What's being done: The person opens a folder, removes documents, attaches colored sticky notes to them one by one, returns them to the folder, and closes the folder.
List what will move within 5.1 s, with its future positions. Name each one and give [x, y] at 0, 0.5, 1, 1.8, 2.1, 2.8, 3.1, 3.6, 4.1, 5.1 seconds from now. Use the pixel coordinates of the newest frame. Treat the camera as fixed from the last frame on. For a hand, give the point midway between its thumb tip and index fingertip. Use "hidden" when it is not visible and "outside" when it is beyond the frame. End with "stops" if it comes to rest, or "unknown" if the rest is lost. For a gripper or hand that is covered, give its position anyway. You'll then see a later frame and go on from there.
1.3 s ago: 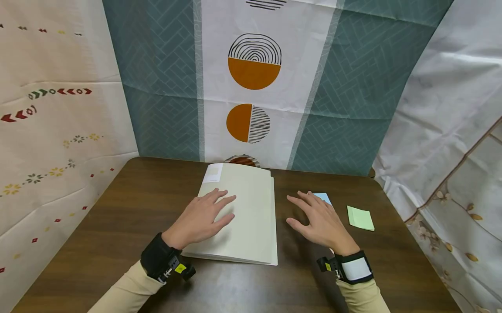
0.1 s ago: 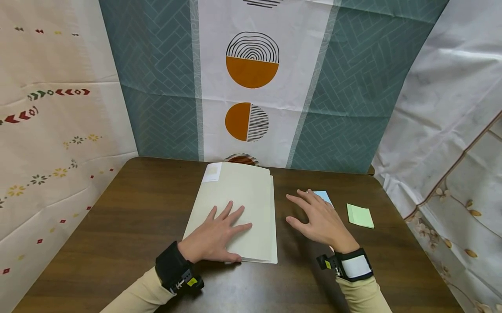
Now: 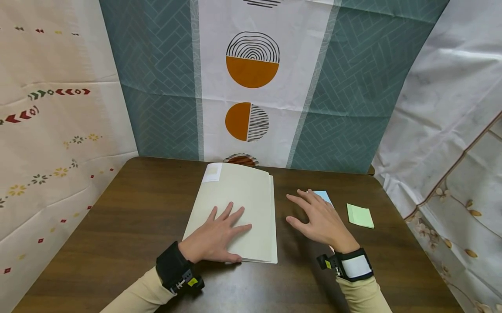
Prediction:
cream folder with metal clip: [235, 213] [234, 212] [237, 207] [239, 198] [238, 196] [231, 187] [228, 187] [228, 187] [221, 187] [213, 194]
left hand: [243, 243] [244, 240] [246, 228] [239, 207] [236, 201] [227, 192] [224, 189] [226, 190] [220, 184] [212, 189]
right hand: [286, 207] [285, 208] [286, 208] [286, 209] [285, 210] [269, 218] [263, 223] [261, 240] stops

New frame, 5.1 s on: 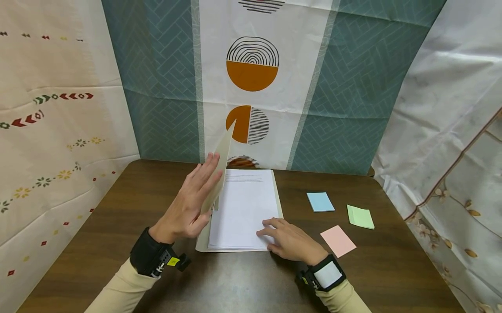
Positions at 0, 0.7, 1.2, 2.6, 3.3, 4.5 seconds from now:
cream folder with metal clip: [214, 196] [213, 198] [207, 205] [202, 202] [202, 202] [206, 202]
left hand: [213, 190] [220, 204] [207, 192] [185, 177] [165, 176] [145, 190]

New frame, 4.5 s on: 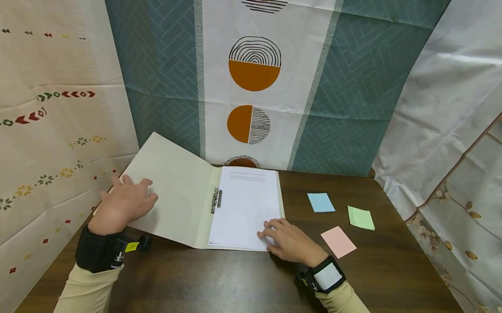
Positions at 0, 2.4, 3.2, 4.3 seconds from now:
left hand: [146, 189] [154, 205] [173, 207] [200, 223]

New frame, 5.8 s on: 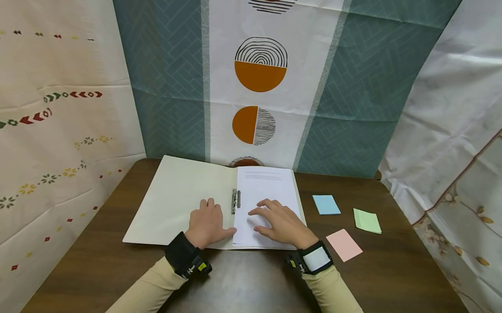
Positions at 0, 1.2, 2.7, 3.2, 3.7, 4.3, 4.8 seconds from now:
left hand: [221, 224] [232, 229] stops
right hand: [250, 222] [240, 212] [240, 220] [240, 222] [239, 222] [241, 221] [240, 218]

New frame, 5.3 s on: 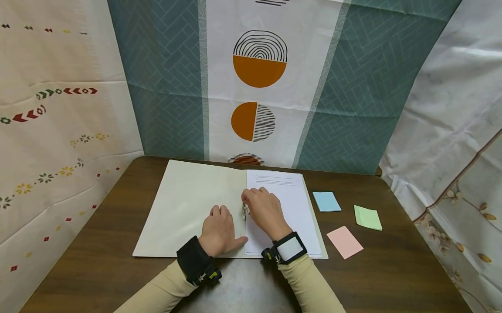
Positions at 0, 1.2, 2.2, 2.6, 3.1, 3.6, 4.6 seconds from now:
right hand: [242, 202] [244, 198] [238, 203] [241, 196] [236, 193] [236, 200] [263, 196]

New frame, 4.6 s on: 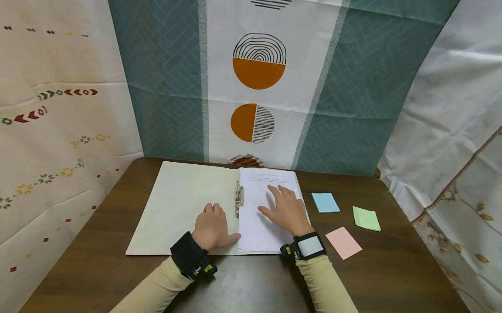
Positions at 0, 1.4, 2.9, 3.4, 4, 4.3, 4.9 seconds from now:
cream folder with metal clip: [229, 207] [220, 204] [219, 204] [220, 203] [214, 202] [211, 200] [204, 198]
stack of white documents: [268, 207] [263, 207] [269, 200] [277, 195] [280, 191] [285, 194] [298, 198]
left hand: [225, 228] [215, 224] [214, 221] [216, 224] [210, 222] [208, 221] [200, 218]
right hand: [262, 197] [281, 196] [289, 199] [295, 196] [301, 192] [307, 194] [322, 199]

